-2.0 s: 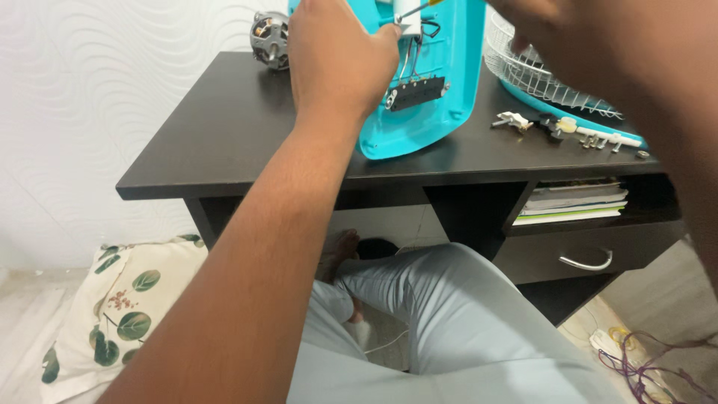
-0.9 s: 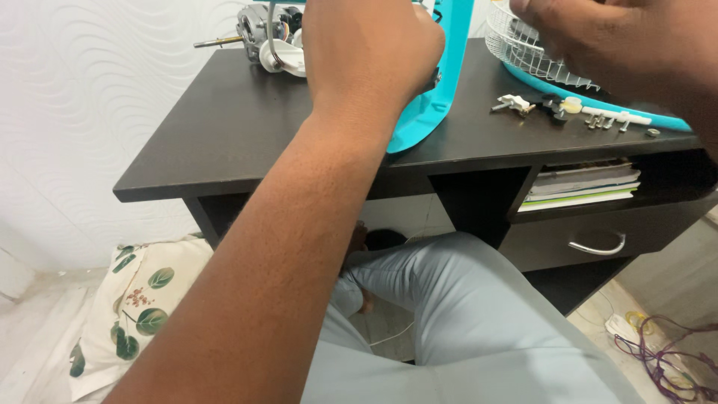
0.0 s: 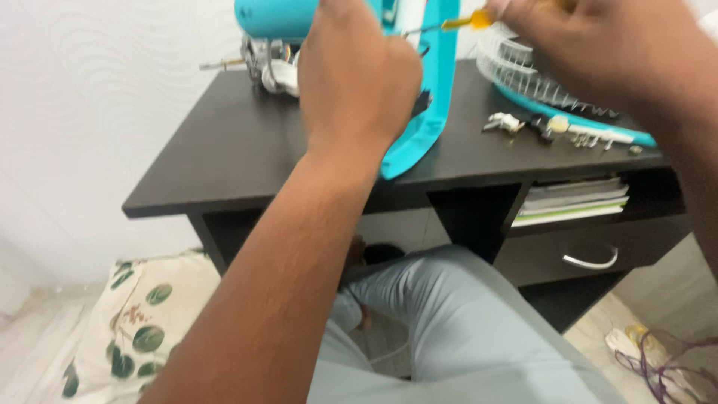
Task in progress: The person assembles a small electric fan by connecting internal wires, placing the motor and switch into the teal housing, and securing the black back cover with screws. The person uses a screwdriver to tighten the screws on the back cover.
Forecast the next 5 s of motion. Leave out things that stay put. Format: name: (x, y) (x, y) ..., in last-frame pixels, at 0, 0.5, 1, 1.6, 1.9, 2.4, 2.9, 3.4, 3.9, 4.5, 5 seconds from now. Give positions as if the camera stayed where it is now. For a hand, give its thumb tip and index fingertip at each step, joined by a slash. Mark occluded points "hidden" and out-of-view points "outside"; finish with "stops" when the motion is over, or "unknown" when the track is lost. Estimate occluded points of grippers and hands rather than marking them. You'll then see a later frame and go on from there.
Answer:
teal fan base housing: (413, 62) (372, 68) (352, 71) (353, 75) (350, 68) (350, 66) (350, 73) (361, 67) (317, 77) (109, 124) (77, 168)
yellow-handled screwdriver: (480, 19) (440, 37) (405, 35) (408, 33) (414, 14) (413, 25) (490, 104) (463, 110) (441, 112) (413, 115) (413, 115)
left hand: (378, 41)/(363, 15) (352, 91)/(302, 22) (350, 105)/(290, 51) (348, 113)/(294, 52) (345, 105)/(288, 54) (345, 104)/(284, 47) (347, 101)/(240, 33) (390, 81)/(313, 63) (313, 138)/(318, 122) (89, 193)/(117, 174) (94, 232)/(112, 227)
right hand: (522, 22)/(541, 37) (458, 41)/(473, 46) (416, 21)/(434, 38) (416, 27)/(438, 34) (418, 36)/(441, 30) (433, 10)/(447, 30) (460, 74)/(483, 65) (431, 130)/(434, 106) (435, 104)/(428, 100) (385, 137)/(408, 117) (381, 147)/(401, 120)

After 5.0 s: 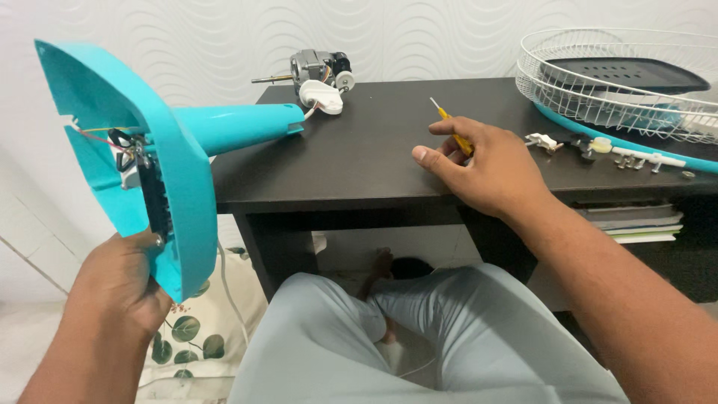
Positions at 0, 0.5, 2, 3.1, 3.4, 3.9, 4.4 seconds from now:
teal fan base housing: (146, 163) (105, 139) (300, 118) (314, 118) stops
white power cord: (223, 269) (223, 269) (223, 269) (223, 269) (97, 146) (211, 166) (212, 142)
left hand: (155, 220)/(169, 218) (141, 211)/(147, 200) (274, 229)/(235, 219) (44, 24)/(36, 25) (91, 217)/(97, 222) (203, 116)/(197, 95) (228, 129)/(201, 120)
right hand: (419, 156)/(440, 131) (418, 160)/(439, 135) (345, 122)/(344, 109) (334, 141)/(331, 128) (335, 139)/(330, 125) (335, 136)/(329, 119) (343, 129)/(337, 110)

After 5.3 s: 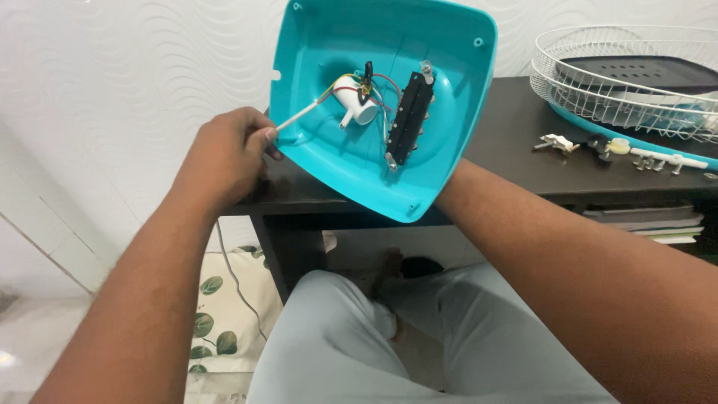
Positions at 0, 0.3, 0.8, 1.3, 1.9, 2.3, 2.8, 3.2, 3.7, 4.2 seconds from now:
teal fan base housing: (379, 103) (369, 100) (334, 108) (339, 110) (345, 107) (337, 107) (321, 113) (311, 105) stops
yellow-handled screwdriver: hidden hidden hidden hidden hidden hidden hidden (464, 91) (465, 97) (424, 95)
white power cord: (273, 132) (262, 119) (267, 113) (243, 118) (251, 105) (250, 89) (237, 96) (225, 95) stops
left hand: (268, 134)/(271, 141) (256, 117)/(262, 116) (250, 106)/(244, 91) (232, 122)/(232, 107) (244, 115)/(244, 101) (255, 123)/(247, 87) (236, 120)/(234, 97) (222, 130)/(218, 93) (222, 130)/(221, 99) (224, 131)/(223, 102)
right hand: (356, 132)/(352, 112) (354, 133)/(353, 113) (356, 132)/(356, 112) (359, 129)/(358, 108) (371, 116)/(364, 99) (353, 129)/(356, 107) (365, 102)/(375, 94) (415, 108)/(439, 113) (401, 116)/(446, 110) (410, 96)/(424, 101)

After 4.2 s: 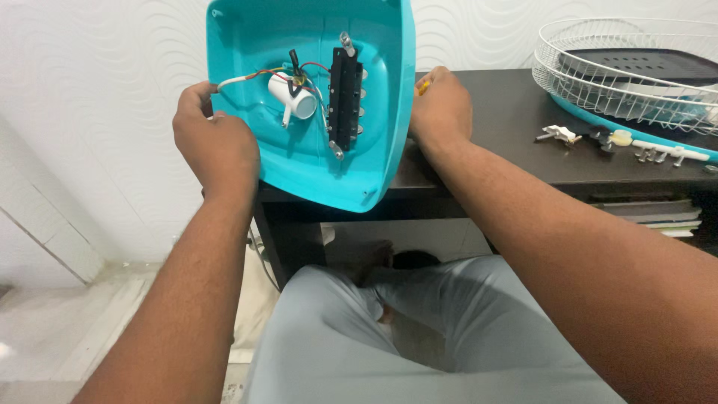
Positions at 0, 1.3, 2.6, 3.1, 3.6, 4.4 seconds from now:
yellow-handled screwdriver: (423, 86) (442, 53) (425, 61) (415, 65) (417, 64) (421, 63)
right hand: (409, 87)/(423, 92) (421, 53)/(428, 71) (407, 63)/(422, 84) (388, 82)/(402, 81) (388, 78)/(400, 80) (413, 54)/(420, 75)

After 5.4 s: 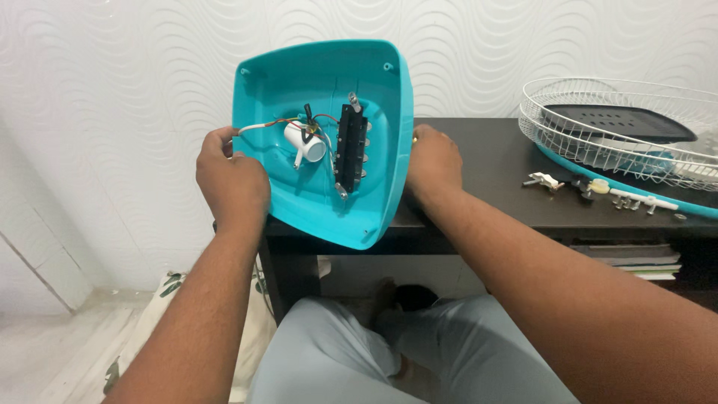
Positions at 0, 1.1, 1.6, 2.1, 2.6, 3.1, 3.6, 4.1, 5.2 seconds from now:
teal fan base housing: (325, 140) (330, 138) (332, 135) (331, 135) (332, 134) (332, 134) (333, 137) (349, 135) (351, 122)
yellow-handled screwdriver: (415, 139) hidden hidden hidden hidden hidden hidden hidden (454, 164)
white power cord: (243, 129) (250, 126) (247, 124) (246, 124) (248, 124) (247, 123) (248, 123) (261, 119) (268, 126)
left hand: (236, 158)/(235, 133) (254, 145)/(245, 136) (261, 157)/(248, 134) (259, 156)/(245, 136) (261, 153)/(248, 135) (262, 152)/(247, 133) (262, 152)/(253, 125) (307, 165)/(270, 121) (312, 164)/(262, 135)
right hand: (397, 144)/(410, 136) (397, 153)/(420, 149) (400, 138)/(411, 139) (395, 149)/(405, 160) (396, 150)/(405, 161) (394, 149)/(406, 159) (395, 149)/(407, 157) (385, 147)/(384, 141) (651, 109)/(671, 103)

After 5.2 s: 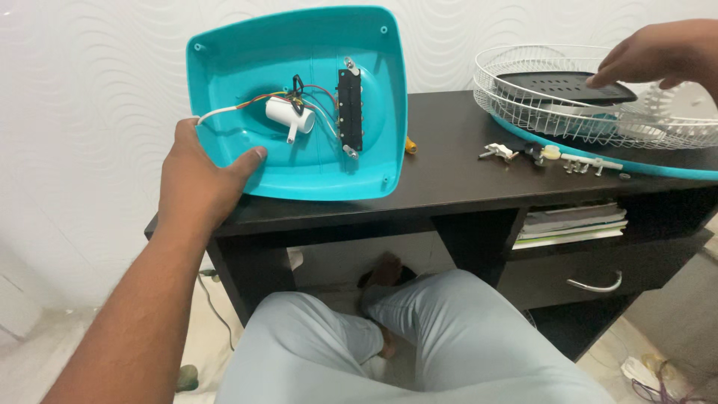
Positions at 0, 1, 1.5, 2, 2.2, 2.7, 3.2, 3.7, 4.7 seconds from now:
teal fan base housing: (301, 108) (303, 105) (303, 106) (303, 107) (297, 107) (213, 66) (196, 56) hidden hidden
black vented back cover: (564, 88) (599, 56) (620, 51) (651, 44) (581, 62) (350, 124) (335, 100) (317, 110) (318, 111)
left hand: (262, 156)/(203, 128) (260, 155)/(210, 129) (258, 156)/(207, 129) (258, 158)/(210, 131) (255, 159)/(203, 132) (204, 116)/(224, 114) (180, 96)/(227, 121) (209, 103)/(222, 117) (264, 135)/(220, 119)
right hand: (593, 83)/(610, 76) (636, 51)/(650, 52) unknown

